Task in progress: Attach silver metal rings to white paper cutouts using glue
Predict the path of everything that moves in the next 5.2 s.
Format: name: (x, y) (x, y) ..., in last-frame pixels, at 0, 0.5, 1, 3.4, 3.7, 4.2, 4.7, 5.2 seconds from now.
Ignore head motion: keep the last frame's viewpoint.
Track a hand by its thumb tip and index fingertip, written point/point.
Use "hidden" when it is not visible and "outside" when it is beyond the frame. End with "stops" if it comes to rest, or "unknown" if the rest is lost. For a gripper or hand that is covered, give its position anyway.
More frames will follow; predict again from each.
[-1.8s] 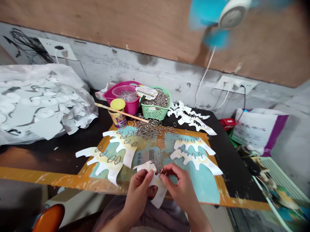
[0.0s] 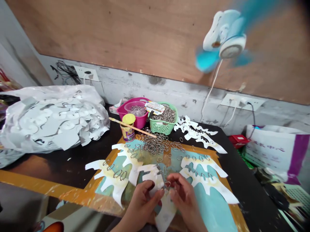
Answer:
white paper cutout with metal rings: (161, 189) (150, 176) (153, 179) (160, 199) (157, 199) stops
left hand: (164, 189)/(153, 197) (156, 187)/(152, 198) (156, 188)/(148, 199) (160, 191)/(151, 198) (157, 196)/(150, 204) (156, 188)/(154, 185) (161, 191)/(155, 191) (161, 211)/(154, 188)
right hand: (168, 188)/(166, 182) (161, 182)/(161, 184) (162, 182)/(162, 191) (167, 191)/(166, 202) (166, 187)/(162, 201) (166, 194)/(164, 207) (173, 198)/(164, 201) (170, 187)/(170, 202)

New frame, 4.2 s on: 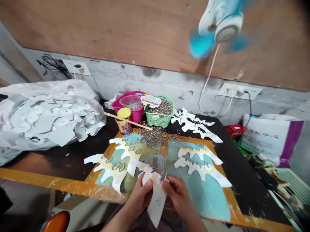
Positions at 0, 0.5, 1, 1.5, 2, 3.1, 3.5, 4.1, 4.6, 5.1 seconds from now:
white paper cutout with metal rings: (156, 187) (156, 189) (155, 187) (211, 175) (201, 128) stops
white paper cutout with metal rings: (202, 170) (202, 170) (202, 170) (202, 170) (202, 170) (208, 164) (206, 165) (194, 171) (193, 172) (193, 174)
left hand: (153, 177)/(152, 175) (157, 180)/(153, 180) (158, 197)/(152, 177) (163, 202)/(164, 200) (158, 196)/(159, 199) (181, 166)/(187, 158) (184, 171)/(188, 166) (177, 179)/(186, 177) (175, 183)/(184, 172) (176, 186)/(183, 179)
right hand: (163, 182)/(161, 194) (169, 186)/(161, 188) (166, 176)/(167, 189) (222, 165)/(213, 165) (228, 111)/(227, 112) (189, 176)/(185, 161) (191, 183)/(185, 166) (191, 188)/(186, 171) (190, 186)/(184, 173) (189, 188)/(182, 180)

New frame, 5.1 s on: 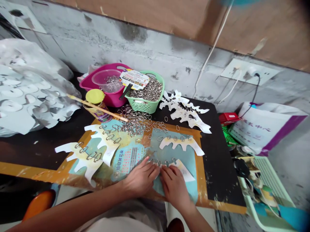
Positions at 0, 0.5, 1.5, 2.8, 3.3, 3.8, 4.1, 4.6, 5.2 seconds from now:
white paper cutout with metal rings: (169, 168) (168, 167) (166, 171) (149, 163) (148, 165) (152, 173) (150, 179) (158, 159) (195, 123)
left hand: (152, 176)/(160, 169) (151, 179)/(158, 172) (149, 176)/(156, 167) (155, 155)/(148, 156) (153, 156)/(147, 157) (141, 152)/(154, 167) (150, 179)/(149, 188) (163, 198)/(157, 181) (153, 168)/(154, 172)
right hand: (163, 178)/(158, 170) (162, 177)/(159, 170) (173, 166)/(175, 164) (158, 164)/(165, 171) (159, 163)/(163, 177) (156, 171)/(161, 179) (159, 184)/(160, 186) (169, 159)/(168, 164) (201, 123)/(202, 127)

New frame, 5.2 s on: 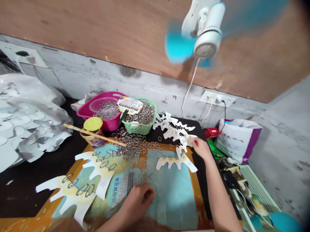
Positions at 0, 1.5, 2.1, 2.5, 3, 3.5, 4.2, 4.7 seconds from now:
white paper cutout with metal rings: (176, 162) (157, 182) (148, 186) (148, 186) (146, 185) (146, 187) stops
left hand: (152, 194)/(153, 198) (150, 181)/(151, 181) (139, 188)/(137, 183) (142, 186)/(139, 186) (140, 185)/(136, 181) (137, 188)/(133, 186) (138, 190)/(140, 191) (135, 193)/(137, 198)
right hand: (191, 141)/(192, 144) (159, 172)/(158, 172) (144, 182)/(143, 182) (144, 181)/(143, 182) (145, 182)/(142, 182) (142, 184)/(140, 184) (143, 193)/(140, 197) (141, 191)/(139, 196)

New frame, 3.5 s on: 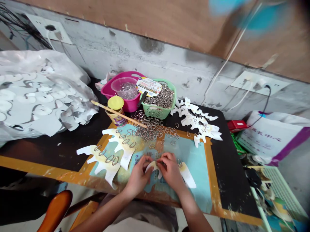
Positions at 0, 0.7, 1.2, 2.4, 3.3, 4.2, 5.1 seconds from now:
left hand: (155, 165)/(151, 163) (155, 168)/(157, 169) (153, 169)/(154, 174) (153, 170)/(157, 171) (153, 173)/(157, 172) (152, 174)/(155, 175) (147, 173)/(153, 171)
right hand: (159, 163)/(157, 163) (160, 170)/(157, 173) (158, 169)/(156, 172) (161, 174)/(157, 177) (164, 179)/(157, 172) (162, 175)/(158, 167) (160, 176)/(155, 166)

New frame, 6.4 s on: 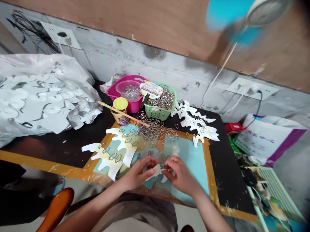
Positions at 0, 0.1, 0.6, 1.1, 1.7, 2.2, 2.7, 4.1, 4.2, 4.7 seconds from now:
white paper cutout with metal rings: (160, 171) (160, 171) (155, 178) (147, 177) (151, 176) (148, 174) (152, 161) (150, 157) (150, 158) (156, 168)
left hand: (157, 170)/(158, 167) (156, 169)/(158, 161) (158, 172)/(146, 176) (143, 157)/(144, 178) (149, 171)/(146, 184) (149, 167)/(147, 176) unknown
right hand: (163, 169)/(165, 172) (163, 170)/(166, 173) (159, 172)/(166, 180) (162, 174)/(159, 178) (155, 164)/(155, 176) (152, 161)/(153, 173) (159, 156)/(156, 160) (156, 153)/(154, 152) (157, 153)/(155, 153) (167, 165)/(163, 168)

